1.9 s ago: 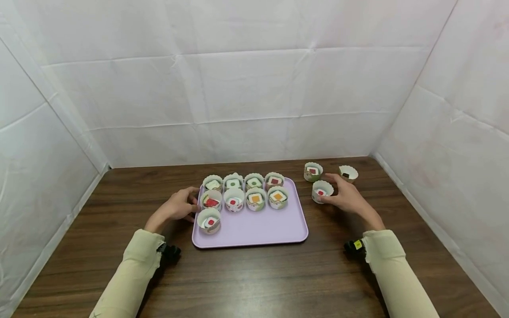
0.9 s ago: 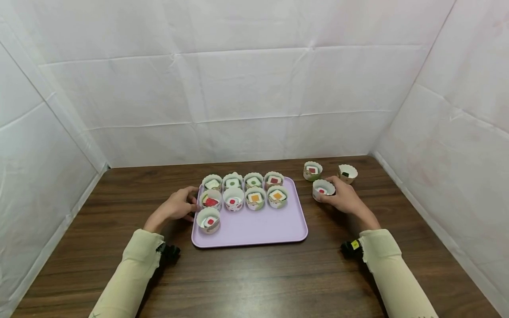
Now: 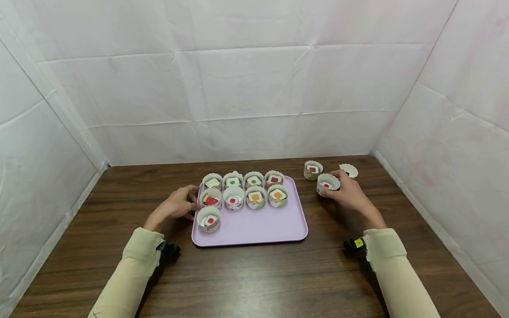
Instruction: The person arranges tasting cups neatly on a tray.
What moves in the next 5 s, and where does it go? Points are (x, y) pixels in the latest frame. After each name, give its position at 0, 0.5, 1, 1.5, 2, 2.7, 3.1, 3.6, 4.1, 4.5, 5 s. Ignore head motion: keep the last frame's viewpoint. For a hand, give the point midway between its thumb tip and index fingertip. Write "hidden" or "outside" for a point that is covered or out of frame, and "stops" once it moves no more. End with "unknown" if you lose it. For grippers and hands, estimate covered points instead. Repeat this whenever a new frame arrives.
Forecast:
white paper cup with red-centered sushi: (328, 185) (332, 182) (331, 181) (324, 187) (311, 194) (295, 202) (283, 206) (264, 212) (240, 215) (234, 217) (233, 217)
right hand: (326, 182) (330, 178) (328, 177) (322, 183) (310, 192) (293, 200) (282, 206) (262, 210) (240, 213) (235, 213) (234, 212)

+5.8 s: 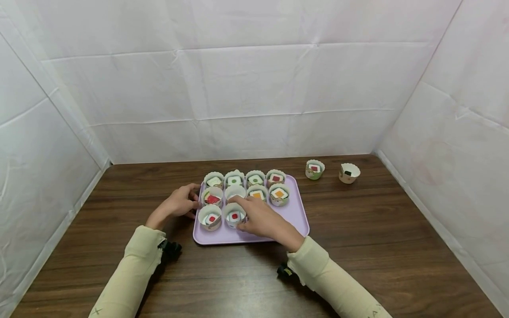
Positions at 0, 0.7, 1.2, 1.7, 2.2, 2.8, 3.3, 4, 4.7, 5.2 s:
green paper cup with dark red-centered sushi: (315, 169) (315, 169) (315, 169) (315, 169) (315, 169) (315, 171) (316, 175) (316, 182) (315, 187) (312, 194)
right hand: (236, 212) (273, 187) (308, 170) (314, 161) (313, 164) (313, 166) (314, 170) (314, 177) (313, 183) (309, 190)

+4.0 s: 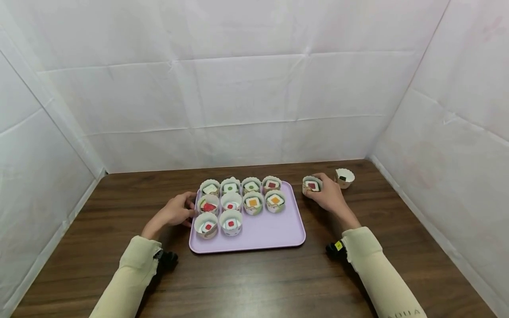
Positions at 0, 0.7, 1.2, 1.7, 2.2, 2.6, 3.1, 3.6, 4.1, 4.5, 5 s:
green paper cup with dark red-centered sushi: (312, 186) (310, 192) (308, 198) (295, 207) (281, 214) (268, 218) (256, 220) stops
right hand: (309, 182) (308, 188) (305, 195) (291, 205) (278, 213) (266, 217) (255, 215) (254, 214) (255, 214) (255, 214) (258, 211)

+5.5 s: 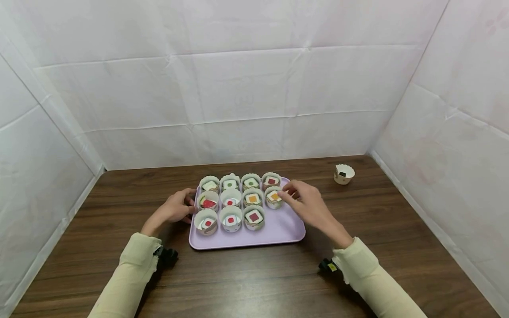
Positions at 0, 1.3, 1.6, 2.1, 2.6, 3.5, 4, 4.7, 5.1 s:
beige paper cup with black square item: (344, 174) (344, 174) (344, 173) (345, 174) (345, 175) (334, 186) (325, 188) (298, 202) (284, 211)
right hand: (282, 192) (343, 169) (342, 168) (342, 170) (343, 172) (332, 182) (322, 186) (295, 201) (284, 206)

